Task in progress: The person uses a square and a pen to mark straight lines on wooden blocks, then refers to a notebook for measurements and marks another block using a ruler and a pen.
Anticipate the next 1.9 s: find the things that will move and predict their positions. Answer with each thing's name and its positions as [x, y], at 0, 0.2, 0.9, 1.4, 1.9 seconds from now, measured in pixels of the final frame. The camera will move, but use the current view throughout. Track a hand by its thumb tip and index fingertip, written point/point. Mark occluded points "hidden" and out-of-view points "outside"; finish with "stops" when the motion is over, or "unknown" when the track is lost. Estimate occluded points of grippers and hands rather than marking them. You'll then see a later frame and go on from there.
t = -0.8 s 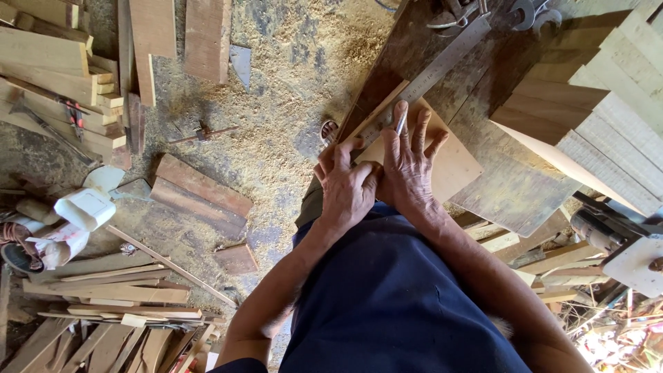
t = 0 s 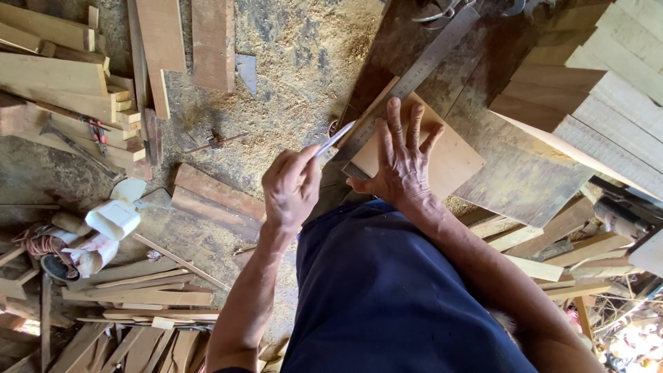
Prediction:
white pen: [331, 141] [373, 106] [392, 90] [363, 124] [388, 80]
left hand: [318, 158]/[321, 151] [357, 123]/[362, 114] [381, 109]/[389, 99] [349, 142]/[358, 139] [372, 99]/[382, 86]

